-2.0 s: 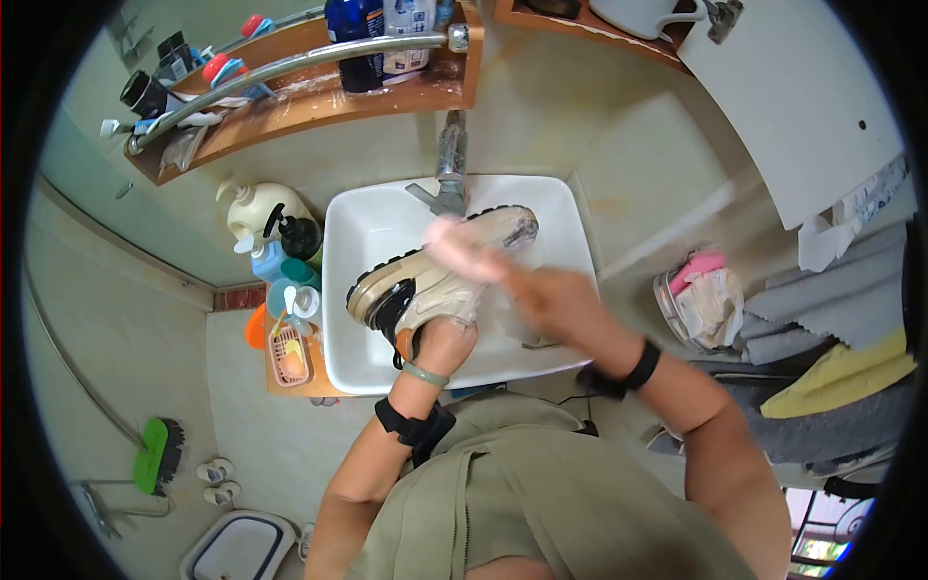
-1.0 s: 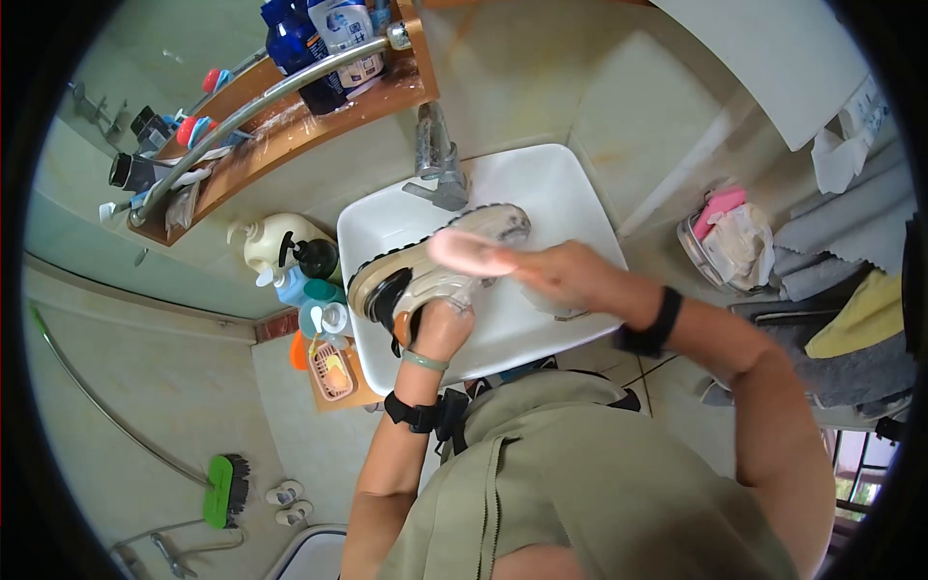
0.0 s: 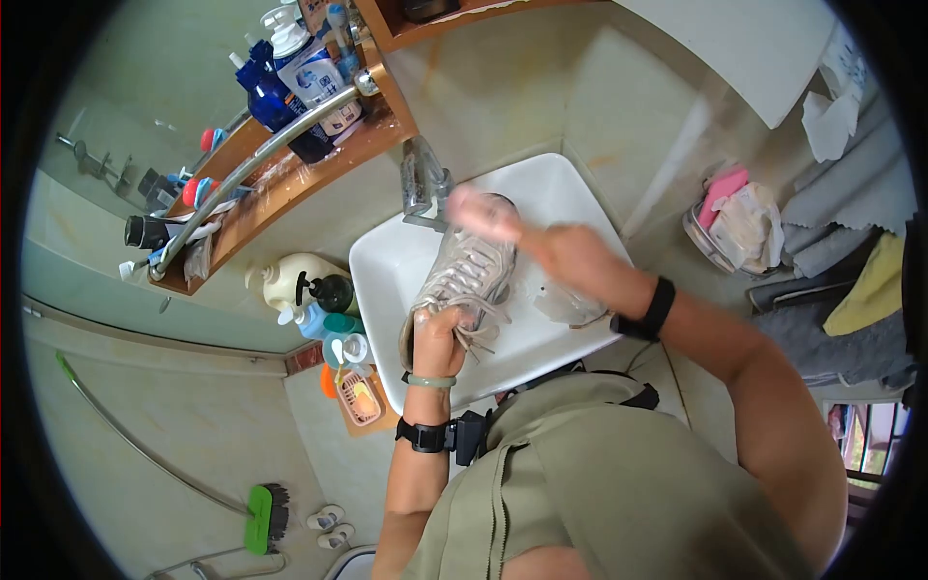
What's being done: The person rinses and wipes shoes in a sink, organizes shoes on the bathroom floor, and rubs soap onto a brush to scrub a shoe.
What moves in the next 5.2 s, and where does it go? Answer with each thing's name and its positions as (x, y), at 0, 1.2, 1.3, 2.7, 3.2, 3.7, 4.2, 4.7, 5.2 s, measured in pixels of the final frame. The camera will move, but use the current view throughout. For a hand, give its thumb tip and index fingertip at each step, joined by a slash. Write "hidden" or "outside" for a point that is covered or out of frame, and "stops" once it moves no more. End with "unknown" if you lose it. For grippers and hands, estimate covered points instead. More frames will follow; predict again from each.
beige sneaker with black heel: (468, 275) (474, 288) (476, 270) (480, 282) (500, 277) (501, 269) (491, 262) (473, 259) (474, 277)
pink scrub brush: (493, 220) (504, 232) (489, 294) (530, 287) (526, 208) (543, 206) (517, 188) (555, 216) (565, 203)
left hand: (463, 312)/(462, 285) (451, 313)/(458, 288) (439, 305)/(451, 285) (398, 280)/(427, 262) (431, 260)/(453, 270) (451, 266)/(483, 262) (476, 280)/(488, 267) (477, 278)/(481, 260) (504, 294)/(506, 274)
right hand: (527, 250)/(509, 220) (545, 280)/(510, 253) (543, 296)/(509, 270) (577, 301)/(550, 266) (581, 260)/(548, 228) (584, 247)/(566, 208) (555, 234)/(540, 198) (579, 249)/(570, 209) (594, 228)/(579, 199)

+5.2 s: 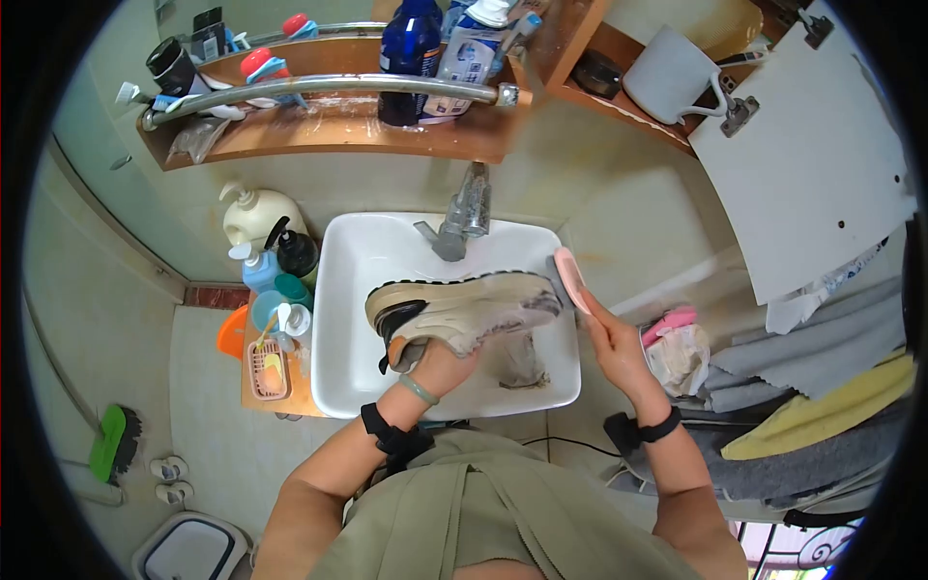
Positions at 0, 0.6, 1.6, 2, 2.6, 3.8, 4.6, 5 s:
beige sneaker with black heel: (461, 309) (439, 318) (447, 308) (451, 321) (431, 325) (472, 314) (448, 339) (398, 335)
pink scrub brush: (573, 284) (469, 312) (427, 335) (410, 352) (473, 313) (461, 327) (522, 272) (455, 310)
left hand: (483, 335)/(491, 319) (474, 347)/(485, 329) (475, 355)/(482, 343) (471, 354)/(475, 354) (455, 345)/(466, 329) (426, 288)/(457, 302) (403, 299)/(438, 308) (351, 309)/(372, 299)
right hand: (588, 314)/(585, 286) (510, 346)/(498, 315) (484, 357)/(452, 337) (471, 376)/(440, 354) (516, 343)/(494, 317) (485, 362)/(478, 328) (543, 311)/(537, 280) (488, 346)/(479, 309)

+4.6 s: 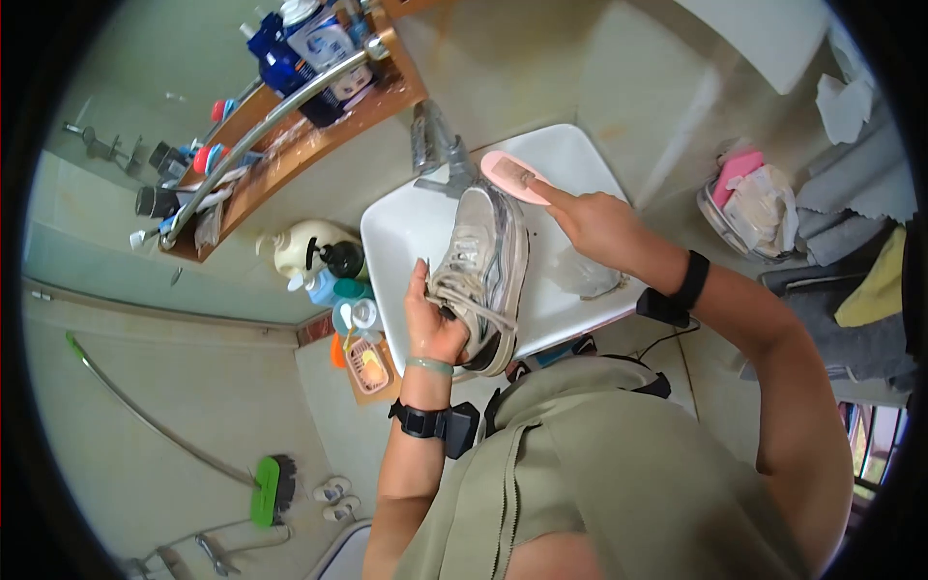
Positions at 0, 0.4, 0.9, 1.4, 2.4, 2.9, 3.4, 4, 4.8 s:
beige sneaker with black heel: (480, 275) (437, 290) (450, 280) (453, 262) (445, 273) (441, 280) (435, 275) (459, 251) (459, 249)
pink scrub brush: (518, 180) (464, 247) (464, 257) (476, 254) (422, 235) (430, 237) (425, 230) (498, 218) (483, 203)
left hand: (420, 257)/(459, 251) (385, 286)/(400, 269) (454, 272)/(467, 284) (449, 255)/(473, 254) (419, 273)/(440, 280) (413, 273)/(436, 283) (405, 264)/(424, 259) (463, 241)/(448, 236) (456, 224)/(461, 224)
right hand: (559, 209)/(540, 180) (510, 268)/(490, 235) (487, 267)/(478, 256) (505, 274)/(496, 250) (461, 250)/(443, 232) (468, 246)/(445, 225) (452, 234)/(436, 220) (540, 248)/(524, 210) (519, 231)/(506, 198)

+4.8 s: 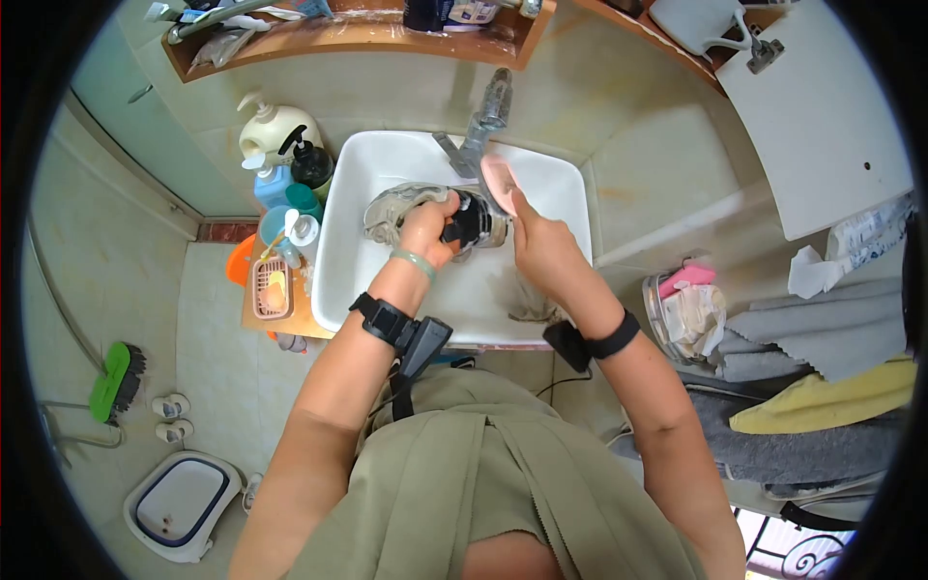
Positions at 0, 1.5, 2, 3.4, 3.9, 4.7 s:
beige sneaker with black heel: (442, 215) (436, 212) (413, 209) (395, 219) (396, 213) (435, 208)
pink scrub brush: (500, 186) (434, 134) (417, 160) (402, 169) (422, 197) (507, 214)
left hand: (455, 191)/(457, 194) (380, 138)/(411, 155) (358, 124)/(401, 134) (358, 166)/(350, 175) (361, 166)/(352, 173) (481, 225)/(466, 192)
right hand: (520, 226)/(521, 193) (458, 216)/(451, 165) (446, 213)/(436, 163) (440, 219)/(424, 174) (450, 232)/(437, 191) (528, 261)/(523, 210)

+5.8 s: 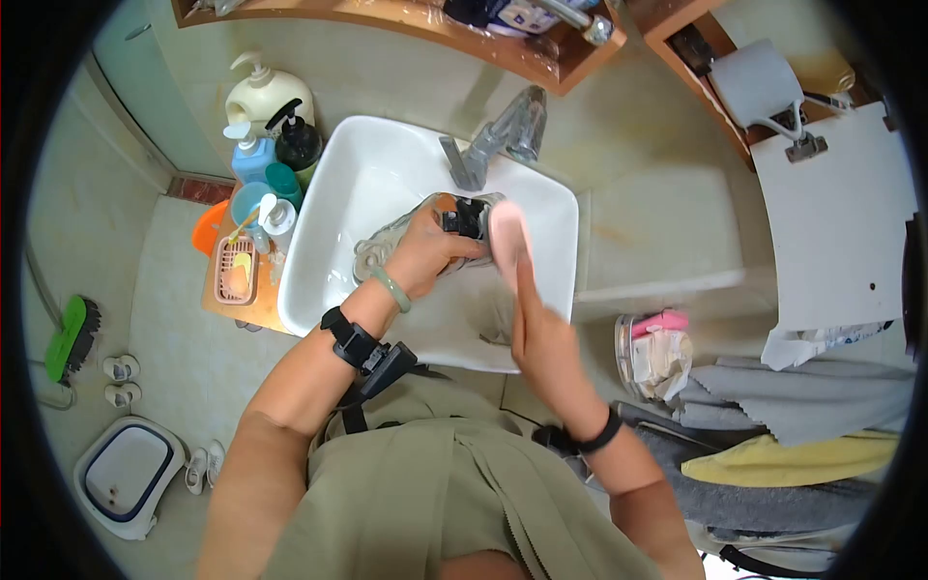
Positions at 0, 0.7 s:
pink scrub brush: (509, 246) (522, 263)
left hand: (484, 244)/(473, 215) (481, 280)/(472, 255)
right hand: (519, 295)/(533, 246) (536, 314)/(544, 269)

